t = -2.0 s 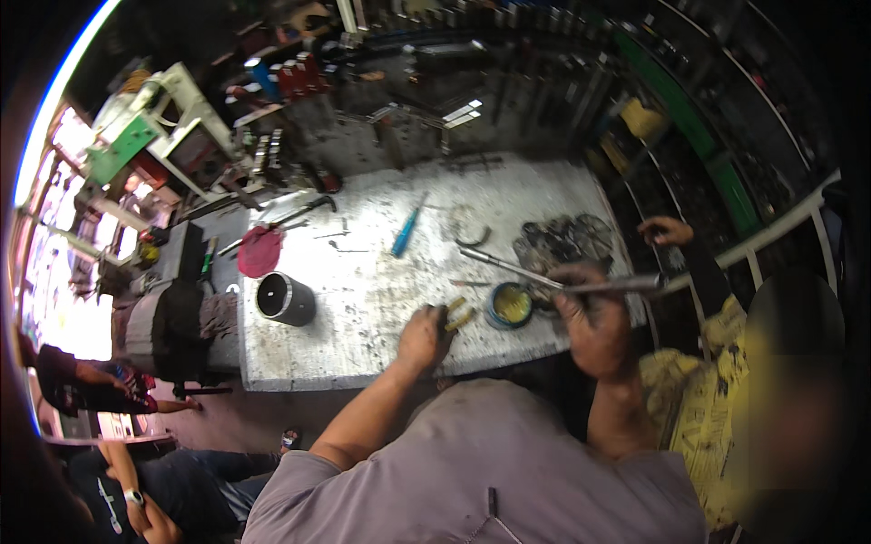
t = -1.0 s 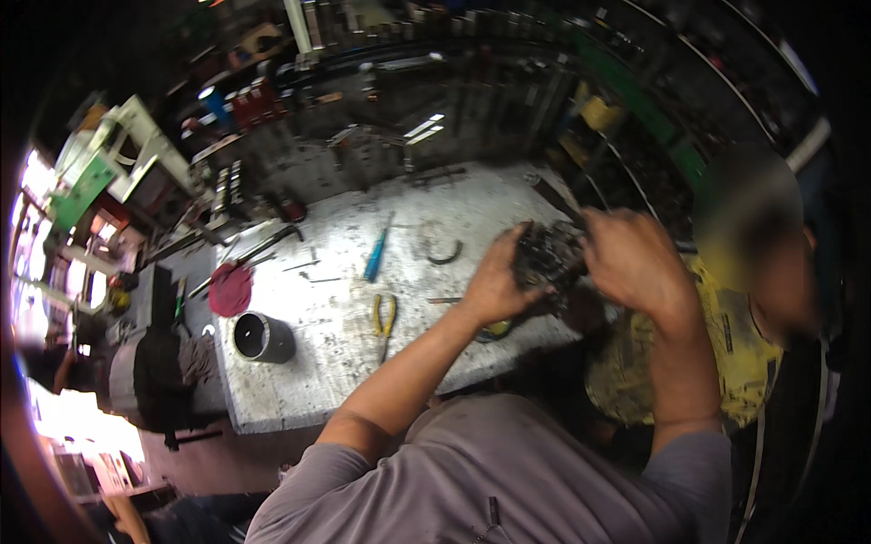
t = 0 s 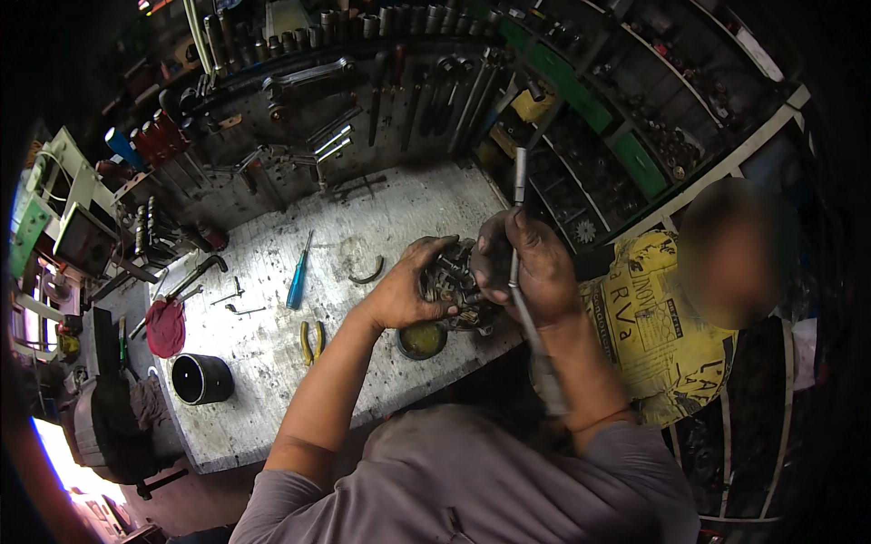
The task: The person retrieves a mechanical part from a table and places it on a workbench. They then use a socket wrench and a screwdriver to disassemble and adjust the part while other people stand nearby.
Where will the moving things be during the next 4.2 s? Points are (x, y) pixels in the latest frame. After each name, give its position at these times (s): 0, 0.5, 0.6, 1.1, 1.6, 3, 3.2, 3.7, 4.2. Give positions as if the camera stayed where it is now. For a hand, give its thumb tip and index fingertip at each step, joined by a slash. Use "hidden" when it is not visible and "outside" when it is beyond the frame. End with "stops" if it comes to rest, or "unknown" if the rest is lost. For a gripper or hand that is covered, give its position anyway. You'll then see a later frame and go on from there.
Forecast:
Y-shaped metal socket wrench: (514, 283) (507, 201) (505, 206) (502, 213) (495, 221) (548, 237) (550, 226) (544, 256) (565, 261)
left hand: (453, 313)/(450, 238) (456, 312)/(459, 239) (456, 312)/(461, 240) (457, 313)/(463, 248) (447, 304)/(457, 244) (446, 300)/(448, 243) (448, 297)/(452, 244) (452, 291)/(458, 242) (428, 304)/(395, 246)
right hand: (521, 210)/(482, 241) (500, 136)/(477, 168) (473, 160)/(464, 179) (497, 201)/(505, 161) (463, 216)/(465, 201) (539, 232)/(539, 226) (540, 240)/(556, 207) (536, 249)/(552, 232) (561, 207)/(532, 236)

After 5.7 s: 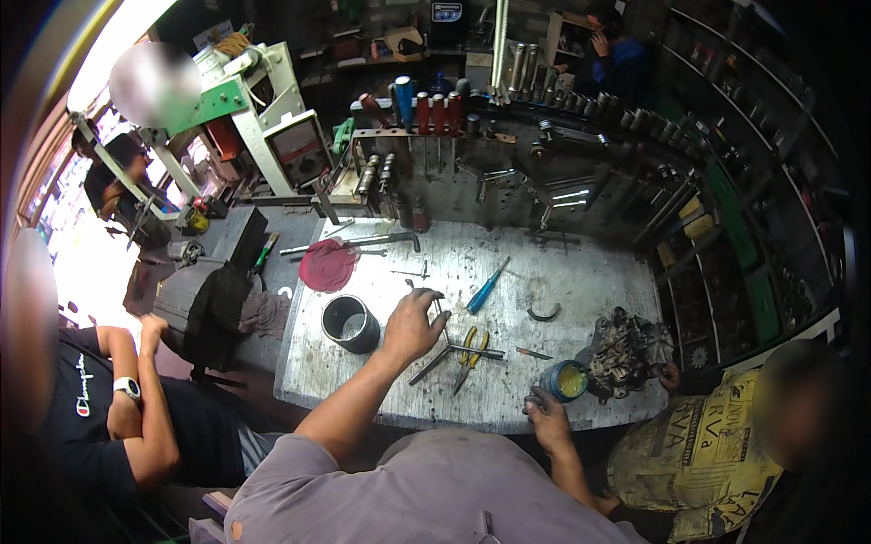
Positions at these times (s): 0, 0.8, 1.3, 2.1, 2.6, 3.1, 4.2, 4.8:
Y-shaped metal socket wrench: (450, 347) (456, 352) (453, 290) (461, 271) stops
yellow-handled pliers: (471, 354) (473, 345) (471, 275) (483, 272) stops
red-handled screwdriver: (455, 120) (455, 120) (455, 120) (455, 120) (455, 120) (455, 120) (482, 82) (755, 323)
left hand: (445, 315)/(437, 295) (457, 366)/(447, 341) (460, 297)/(451, 275) (497, 380)/(498, 375) (427, 326)/(422, 305) (429, 373)/(430, 355) stops
right hand: (527, 404)/(531, 390) (552, 429)/(553, 416) (571, 435)/(572, 423) (535, 437)/(540, 425) (524, 350)/(522, 344) (512, 339)/(509, 335) (507, 66)/(517, 64) (834, 290)/(821, 264)

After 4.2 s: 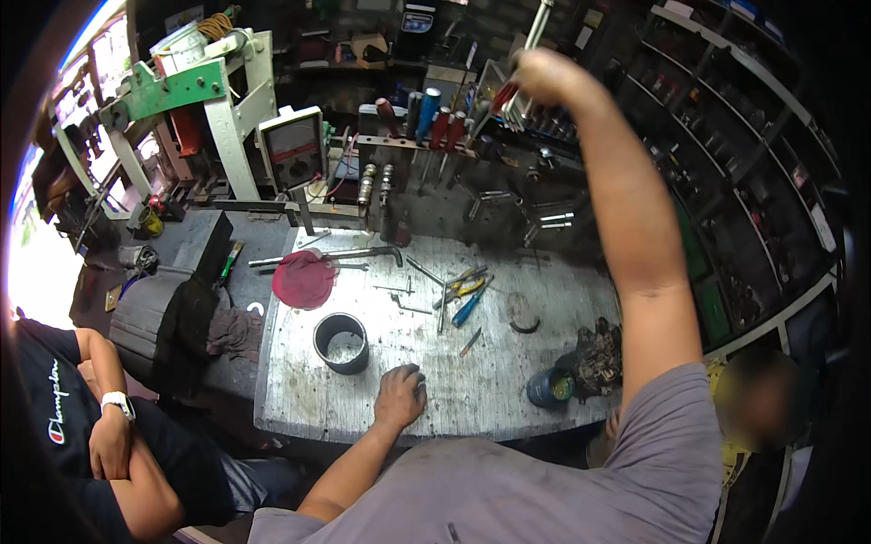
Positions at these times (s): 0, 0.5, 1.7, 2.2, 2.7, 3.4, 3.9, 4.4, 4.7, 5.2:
greasy metal engine part: (599, 359) (599, 359) (599, 359) (599, 359) (599, 359) (599, 359) (599, 359) (606, 356) (635, 355) (649, 363)
red-handled screwdriver: (498, 102) (735, 318) (683, 331) (677, 308) (669, 321) (686, 298) (682, 295) (704, 350) (694, 337) (700, 312)
left hand: (420, 386)/(421, 377) (415, 384)/(416, 372) (626, 349)/(632, 324) (631, 341)/(630, 319) (637, 341)/(633, 327) (629, 344)/(624, 332) (616, 345)/(609, 333) (591, 365)/(586, 352) (618, 353)/(625, 328) (645, 337)/(640, 331)
right hand: (526, 91)/(533, 90) (791, 293)/(781, 277) (708, 291)/(682, 297) (679, 321)/(682, 299) (682, 321)/(680, 288) (688, 304)/(692, 277) (681, 309)/(687, 279) (732, 322)/(715, 312) (721, 309)/(704, 303) (703, 318)/(712, 283)

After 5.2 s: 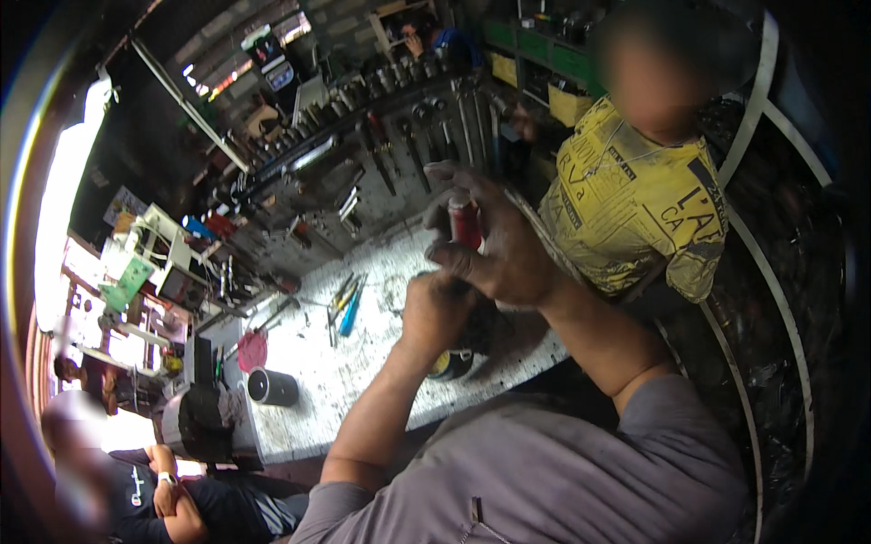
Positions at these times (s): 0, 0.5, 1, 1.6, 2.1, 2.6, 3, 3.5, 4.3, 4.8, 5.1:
greasy metal engine part: (476, 324) (476, 324) (476, 324) (476, 324) (476, 324) (476, 324) (457, 303) (454, 303) (466, 327) stops
red-handled screwdriver: (465, 231) (459, 217) (463, 226) (469, 228) (460, 227) (510, 211) (462, 206) (440, 181) (372, 217) (383, 201) (399, 191)
left hand: (474, 286)/(467, 280) (477, 283)/(473, 267) (467, 295)/(464, 278) (470, 292)/(462, 282) (477, 306)/(467, 288) (460, 301)/(437, 247) (463, 321)/(425, 257) (469, 327)/(408, 267) (465, 322)/(443, 295) (446, 283)/(433, 276) (445, 270)/(433, 280)
right hand: (429, 254)/(429, 182) (422, 243)/(427, 179) (430, 242)/(425, 181) (424, 243)/(418, 174) (422, 249)/(415, 186) (479, 147)/(446, 147) (414, 169)/(401, 167) (408, 171)/(391, 175) (340, 232)/(348, 222) (347, 202)/(354, 208) (358, 187)/(369, 185)

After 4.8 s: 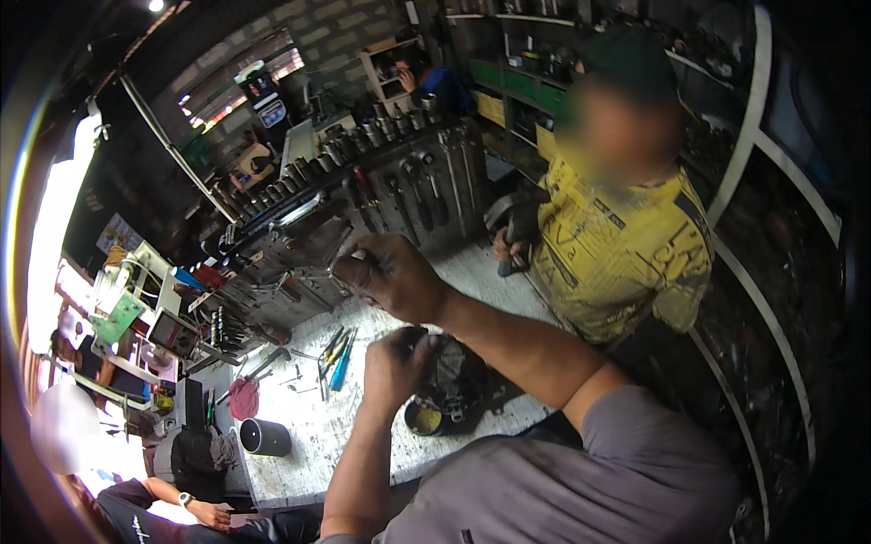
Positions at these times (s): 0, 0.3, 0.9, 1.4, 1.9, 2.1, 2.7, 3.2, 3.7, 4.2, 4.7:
red-handled screwdriver: (367, 269) (383, 260) (404, 240) (377, 271) (392, 294) (406, 298) (395, 273) (397, 297) (416, 293) (421, 281) (409, 289)
red rag: (244, 397) (244, 397) (244, 397) (244, 397) (244, 397) (244, 397) (244, 397) (244, 397) (244, 397) (244, 394) (239, 367)
left hand: (434, 342)/(421, 334) (432, 329)/(421, 338) (432, 330)/(423, 336) (421, 322)/(414, 317) (428, 331)/(421, 323) (427, 325)/(418, 319) (429, 330)/(421, 304) (418, 323)/(398, 316) (262, 388)/(261, 386) (261, 378)/(259, 382) (244, 378)/(245, 379)
right hand: (332, 273)/(340, 275) (343, 257)/(354, 252) (369, 243)/(379, 229) (344, 293)/(328, 258) (391, 310)/(362, 278) (383, 298)/(371, 261) (390, 283)/(385, 247) (388, 280)/(373, 248) (421, 262)/(426, 242) (422, 268)/(436, 237) (413, 279)/(404, 240)

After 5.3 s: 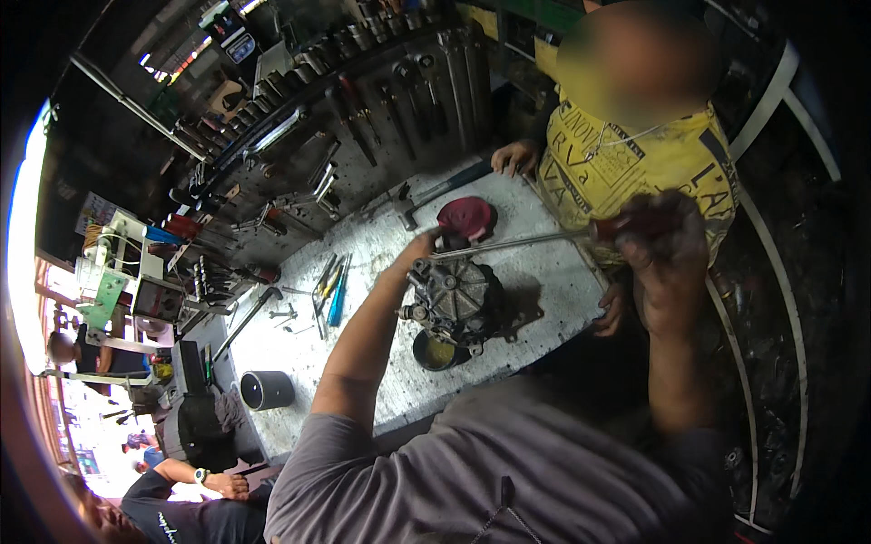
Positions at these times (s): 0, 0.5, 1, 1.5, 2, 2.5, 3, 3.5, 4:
red-handled screwdriver: (592, 231) (564, 285) (547, 291) (574, 258) (546, 185) (490, 172) (475, 174) (425, 201) (418, 221)
red rag: (467, 219) (507, 242) stops
left hand: (451, 253)/(448, 230) (448, 333)/(471, 261) (451, 325)/(468, 263) (456, 334)/(470, 252) (399, 252)/(397, 220) (447, 263)/(454, 249) (452, 259)/(462, 246) (464, 239)/(446, 221) (458, 248)/(434, 231)
right hand: (619, 238)/(649, 201) (583, 286)/(598, 272) (563, 300)/(566, 285) (599, 247)/(600, 245) (580, 160)/(586, 104) (502, 122)/(488, 88) (478, 138)/(460, 107) (412, 165)/(401, 146) (388, 190)/(368, 156)

